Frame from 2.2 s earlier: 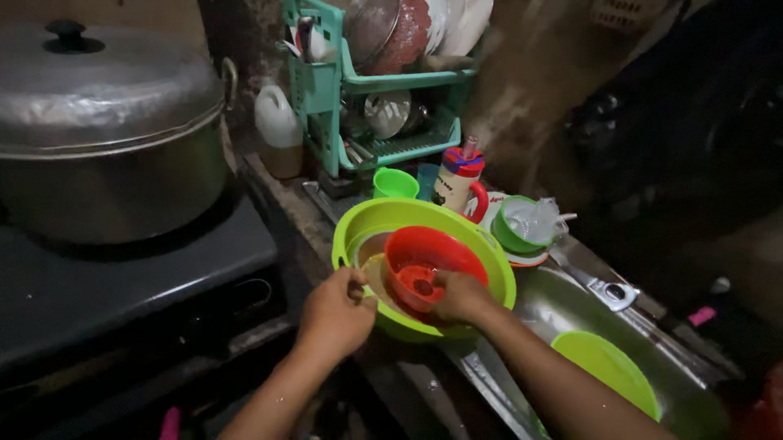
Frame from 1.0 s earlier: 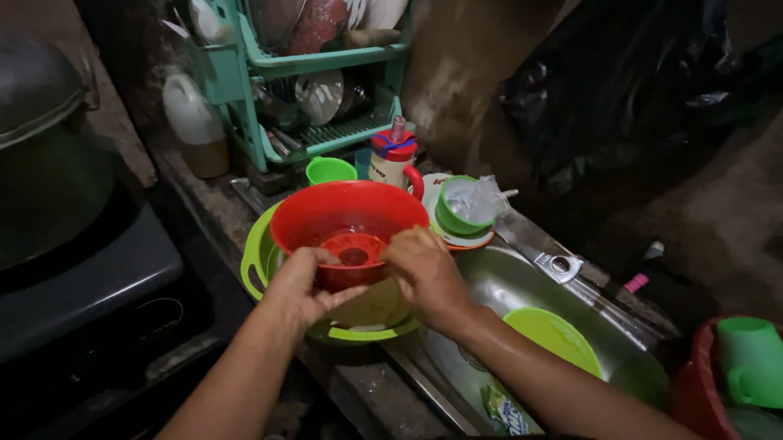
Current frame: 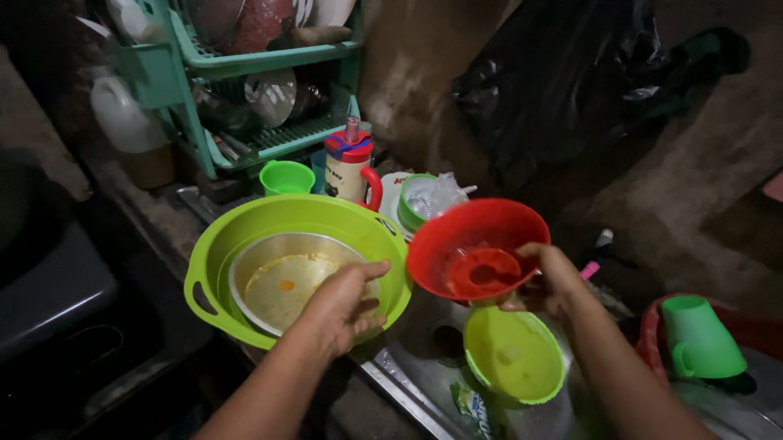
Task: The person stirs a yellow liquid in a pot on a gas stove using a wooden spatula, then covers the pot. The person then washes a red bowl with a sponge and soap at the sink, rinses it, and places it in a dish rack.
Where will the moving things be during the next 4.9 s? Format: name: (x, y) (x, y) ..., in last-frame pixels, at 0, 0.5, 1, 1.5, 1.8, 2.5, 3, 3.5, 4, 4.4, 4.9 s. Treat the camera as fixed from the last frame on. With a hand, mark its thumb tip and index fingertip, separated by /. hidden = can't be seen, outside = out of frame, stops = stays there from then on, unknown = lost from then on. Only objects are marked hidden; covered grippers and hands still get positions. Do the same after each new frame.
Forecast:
red plastic bowl: (478, 251) (508, 294) (535, 332) (526, 340) (533, 320) (428, 236) (362, 254) (377, 284) (377, 278) (364, 262) (376, 279)
left hand: (385, 264)/(374, 266) (440, 300)/(443, 315) (431, 306)/(425, 319) (422, 308)/(420, 323) (436, 302)/(438, 317) (397, 256)/(390, 239) (329, 296)/(328, 270) (339, 315)/(334, 274) (330, 311)/(351, 292) (316, 286)/(327, 271) (320, 275)/(332, 264)
right hand: (520, 250)/(513, 265) (549, 295)/(539, 302) (554, 323)/(582, 319) (549, 329)/(551, 339) (561, 339)/(556, 340) (488, 233)/(467, 235) (374, 282)/(362, 278) (353, 226)/(356, 230) (329, 311)/(326, 306) (372, 310)/(350, 305) (319, 209)/(308, 204)

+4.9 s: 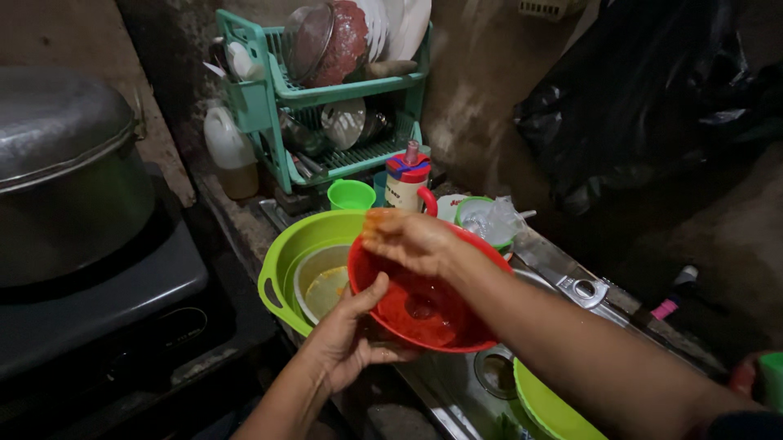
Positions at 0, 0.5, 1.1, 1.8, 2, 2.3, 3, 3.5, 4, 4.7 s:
red plastic bowl: (428, 287) (417, 282) (420, 279) (429, 286) (437, 293) (429, 281) (435, 265) (430, 261) (428, 263) (436, 257)
left hand: (379, 275)/(389, 271) (379, 272)/(377, 265) (377, 274)/(376, 263) (383, 272)/(390, 270) (383, 273)/(407, 285) (374, 262)/(400, 273) (392, 254)/(404, 265) (392, 258)/(404, 262) (390, 252)/(400, 256) (399, 249)/(413, 257)
right hand: (382, 222)/(372, 217) (408, 262)/(402, 251) (382, 289)/(366, 269) (401, 243)/(416, 208) (368, 266)/(356, 234) (380, 265)/(365, 263) (394, 300)/(376, 276) (439, 319)/(440, 316) (417, 322)/(410, 323) (417, 314)/(404, 306)

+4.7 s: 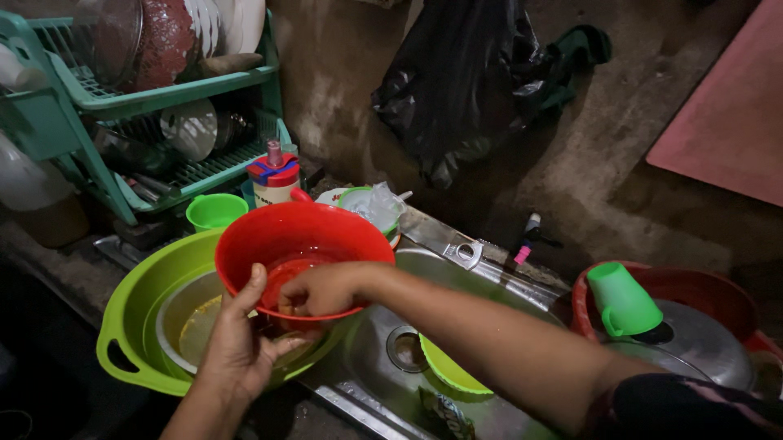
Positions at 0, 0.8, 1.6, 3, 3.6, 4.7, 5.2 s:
red plastic bowl: (305, 262) (317, 264) (284, 260) (334, 263) (358, 260) (333, 269) (328, 267)
green dish soap sachet: (448, 416) (448, 416) (448, 416) (448, 416) (448, 416) (421, 394) (421, 271)
left hand: (257, 264)/(281, 267) (274, 270)/(279, 263) (253, 269)/(239, 254) (358, 288)/(297, 222) (374, 299)/(329, 223) (308, 271)/(279, 256) (300, 263)/(279, 256)
right hand: (301, 325)/(286, 321) (300, 299)/(278, 273) (349, 236)/(359, 229) (370, 295)/(357, 295) (393, 322)/(389, 308) (425, 403)/(427, 403) (417, 262)/(412, 256)

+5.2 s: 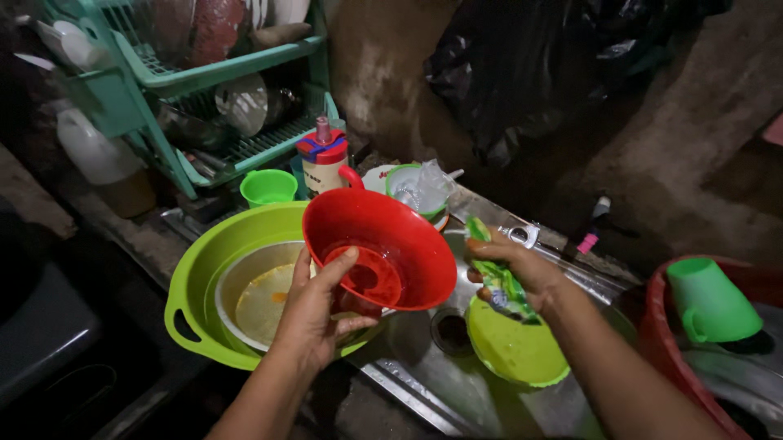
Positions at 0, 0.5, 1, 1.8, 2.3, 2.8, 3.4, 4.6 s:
red plastic bowl: (379, 249) (388, 255) (387, 254) (387, 249) (395, 259) (407, 260) (349, 242) (409, 278)
green dish soap sachet: (499, 275) (447, 246) (421, 253) (393, 262) (451, 236) (430, 282) (497, 251) (436, 369)
left hand: (351, 246)/(329, 235) (364, 253)/(340, 235) (361, 249)/(337, 235) (363, 254)/(338, 230) (367, 267)/(342, 238) (386, 280)/(349, 232) (325, 264)/(298, 238) (376, 309)/(361, 261)
right hand: (471, 247)/(465, 239) (415, 241)/(405, 234) (401, 247)/(400, 249) (415, 286)/(409, 257) (432, 235)/(434, 220) (401, 272)/(400, 262) (475, 225)/(485, 216) (495, 262)/(491, 239)

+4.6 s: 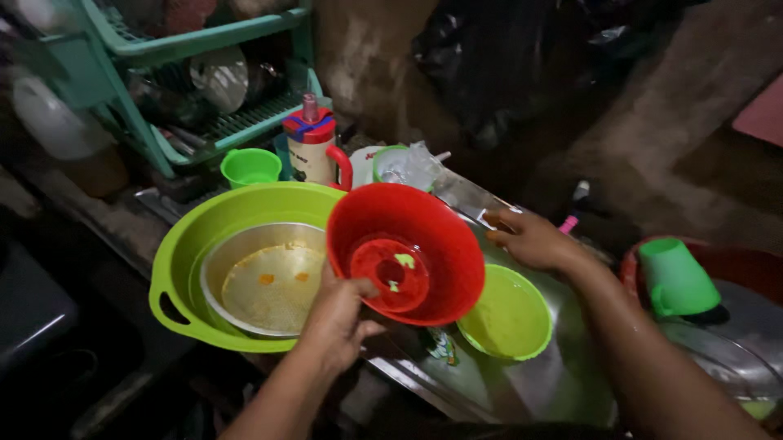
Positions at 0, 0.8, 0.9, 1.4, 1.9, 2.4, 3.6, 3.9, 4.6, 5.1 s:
red plastic bowl: (405, 254) (495, 331) (505, 346) (546, 397) (533, 380) (494, 316) (377, 232) (376, 234) (364, 215) (348, 206)
worn yellowish mesh sponge: hidden hidden outside outside outside (527, 295) (356, 271) (330, 237) (322, 228) (323, 233)
left hand: (375, 286)/(355, 239) (453, 366)/(436, 310) (465, 382)/(443, 323) (512, 435)/(476, 363) (498, 421)/(462, 352) (450, 346)/(427, 285) (341, 272)/(313, 227) (338, 271)/(307, 227) (335, 256)/(310, 216) (320, 247)/(294, 213)
right hand: (485, 237)/(479, 215) (553, 319)/(541, 321) (579, 348)/(570, 349) (673, 434)/(656, 423) (741, 420)/(703, 401) (531, 247)/(521, 235) (387, 281)/(374, 275) (363, 248)/(348, 233) (352, 249)/(335, 227) (332, 260)/(338, 249)

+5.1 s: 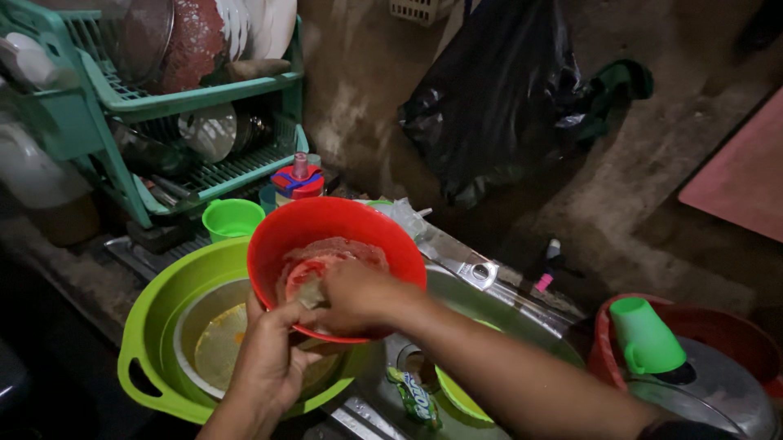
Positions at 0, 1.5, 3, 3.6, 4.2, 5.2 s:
red plastic bowl: (336, 266) (339, 274) (319, 254) (309, 254) (304, 253) (306, 263)
worn yellowish mesh sponge: (311, 293) (340, 293) (270, 273) (264, 282) (283, 300) (284, 248)
left hand: (307, 306)/(283, 270) (309, 306)/(281, 270) (263, 262)/(254, 253) (260, 266)/(243, 253) (262, 266)/(240, 252) (264, 273)/(235, 261)
right hand: (316, 318)/(323, 306) (355, 308)/(359, 289) (269, 273)/(257, 265) (278, 291)/(256, 264) (291, 303)/(274, 287) (278, 266)/(280, 246)

